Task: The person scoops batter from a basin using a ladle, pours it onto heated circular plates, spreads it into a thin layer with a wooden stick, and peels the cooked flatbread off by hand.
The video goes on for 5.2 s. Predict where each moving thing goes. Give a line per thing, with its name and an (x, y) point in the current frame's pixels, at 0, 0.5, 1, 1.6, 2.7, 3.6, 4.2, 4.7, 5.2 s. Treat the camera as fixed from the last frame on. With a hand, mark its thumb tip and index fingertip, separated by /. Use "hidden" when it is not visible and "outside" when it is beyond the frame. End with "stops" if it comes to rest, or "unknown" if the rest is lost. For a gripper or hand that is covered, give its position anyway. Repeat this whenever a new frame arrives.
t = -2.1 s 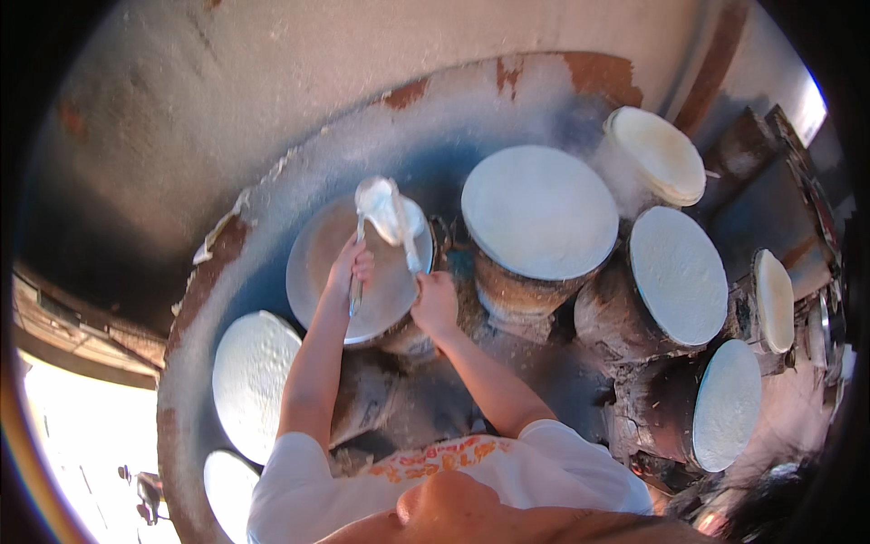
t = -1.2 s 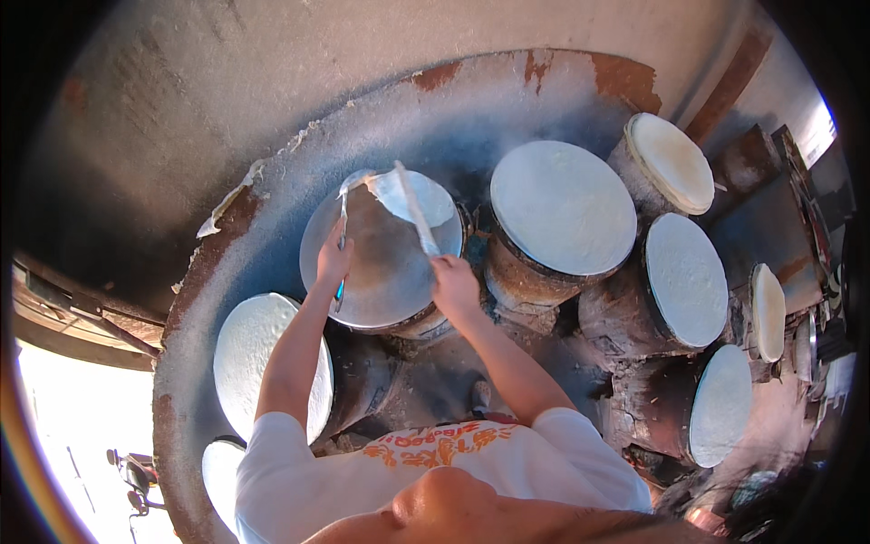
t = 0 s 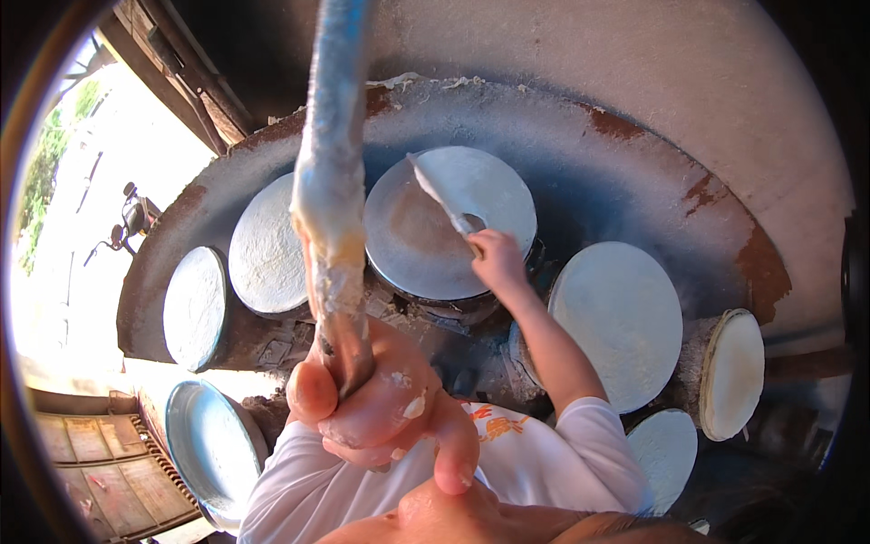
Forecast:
metal ladle: (330, 177) (283, 169) (344, 281) (380, 295) (371, 312) (258, 296) (325, 276) (390, 265) (420, 246)
flat wooden spreading stick: (446, 204) (432, 212) (431, 227) (424, 218) (460, 302) (444, 305) (506, 296) (526, 250) (474, 243)
left hand: (233, 317)/(256, 277) (281, 291)/(300, 224) (358, 326)/(340, 297) (382, 356)/(372, 321) (373, 366)/(363, 330) (267, 354)/(258, 312) (329, 342)/(323, 297) (386, 328)/(380, 283) (427, 278)/(426, 238)
right hand: (489, 250)/(482, 235) (477, 252)/(464, 242) (491, 252)/(479, 246) (496, 233)/(482, 224) (515, 342)/(506, 333) (421, 325)/(427, 319) (503, 327)/(504, 315) (530, 295)/(528, 283) (502, 303)/(501, 285)

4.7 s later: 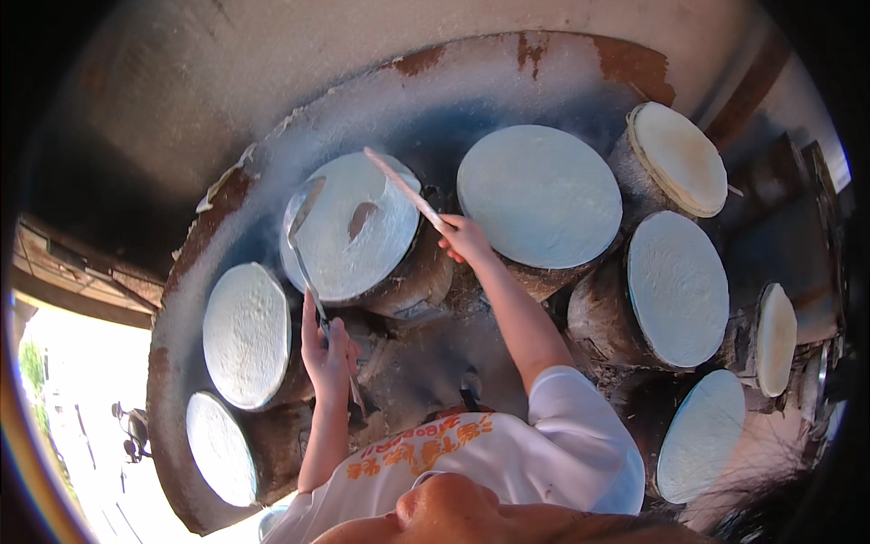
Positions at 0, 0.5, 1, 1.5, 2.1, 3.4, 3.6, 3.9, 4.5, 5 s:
metal ladle: (304, 272) (321, 246) (302, 240) (316, 255) (289, 323) hidden hidden hidden hidden (319, 527)
flat wooden spreading stick: (413, 199) (368, 223) (396, 227) (434, 248) (363, 303) (557, 368) (564, 369) (569, 368) (378, 425) (188, 412)
left hand: (336, 322)/(309, 294) (340, 263)/(322, 240) (299, 263)/(301, 245) (317, 253)/(316, 265) (284, 332)/(288, 353) (294, 519)/(293, 518) (295, 505)/(291, 503) (302, 504)/(299, 501) (306, 521)/(298, 519) (270, 508)/(264, 505)
right hand: (444, 227)/(437, 222) (426, 249)/(415, 237) (444, 253)/(437, 243) (467, 292)/(460, 278) (418, 320)/(414, 305) (579, 369)/(579, 356) (582, 366)/(583, 357) (586, 363)/(588, 357) (439, 421)/(426, 403) (227, 406)/(225, 397)

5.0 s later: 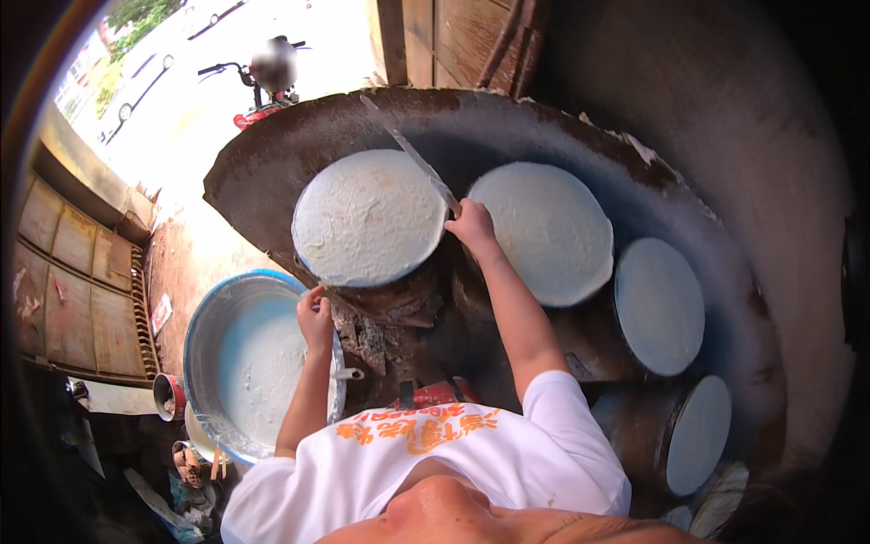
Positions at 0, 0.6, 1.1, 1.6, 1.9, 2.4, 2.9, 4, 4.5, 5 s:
metal ladle: (340, 374) (340, 374) (340, 374) (340, 374) hidden hidden hidden (345, 379) (309, 374) (285, 357)
flat wooden spreading stick: (419, 163) (385, 138) (278, 229) (408, 128) (648, 324) hidden outside (526, 460) (323, 351) (311, 341)
thin round flatbread: (370, 218) (370, 218) (331, 219) (325, 211) (532, 410) hidden outside hidden hidden hidden
left hand: (325, 298)/(323, 287) (307, 250)/(306, 242) (285, 166)/(288, 152) (237, 179)/(235, 169) (456, 298)/(466, 288) unknown
right hand: (454, 221)/(465, 216) (428, 167)/(430, 162) (389, 206)/(386, 195) (440, 214)/(457, 216) (575, 438)/(584, 438) unknown

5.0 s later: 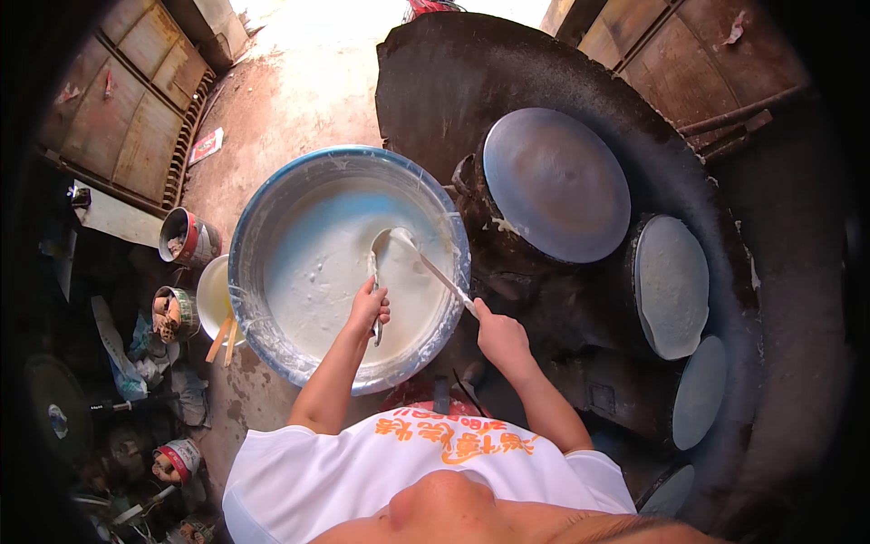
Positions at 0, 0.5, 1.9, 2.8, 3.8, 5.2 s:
metal ladle: (375, 272) (413, 275) (590, 214) (589, 181) (550, 149) (526, 141)
flat wooden spreading stick: (440, 277) (459, 334) (587, 230) (616, 222) (608, 204) (571, 169)
left hand: (383, 295)/(374, 279) (413, 279)/(408, 301) (588, 222)/(566, 241) (591, 207)/(590, 182) (539, 172)/(552, 148) (546, 174)/(536, 149)
right hand: (485, 326)/(479, 308) (467, 358)/(459, 350) (552, 322)/(570, 302) (585, 270)/(596, 259) (586, 252)/(591, 239) (584, 222)/(578, 209)

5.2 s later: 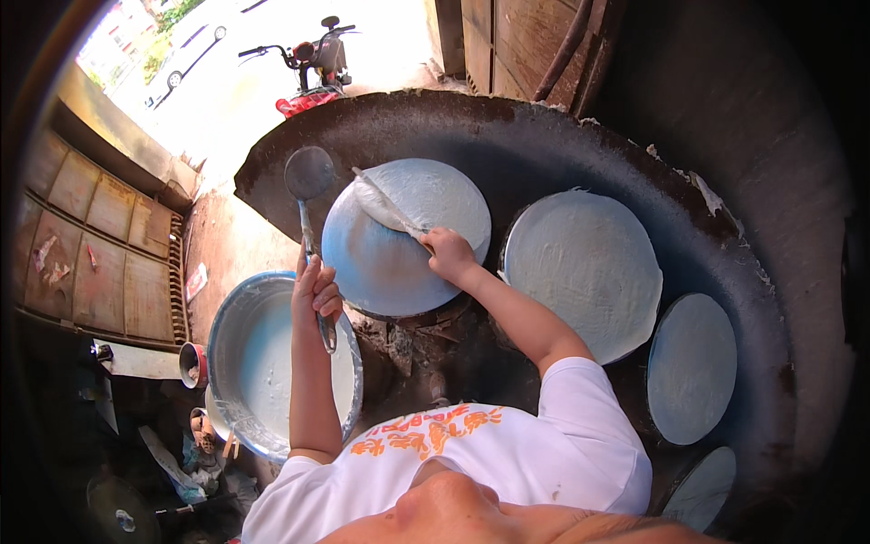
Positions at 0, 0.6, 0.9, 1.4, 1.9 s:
metal ladle: (307, 234) (285, 251) (282, 260) (293, 302) (328, 328)
flat wooden spreading stick: (397, 214) (386, 242) (381, 235) (434, 244) (423, 295)
left hand: (312, 262)/(308, 240) (298, 283)/(287, 263) (300, 295)/(283, 276) (309, 336)/(294, 311) (341, 375)/(325, 341)
right hand: (437, 256)/(425, 246) (448, 256)/(434, 251) (440, 249)/(427, 244) (490, 265)/(477, 255) (479, 326)/(470, 317)

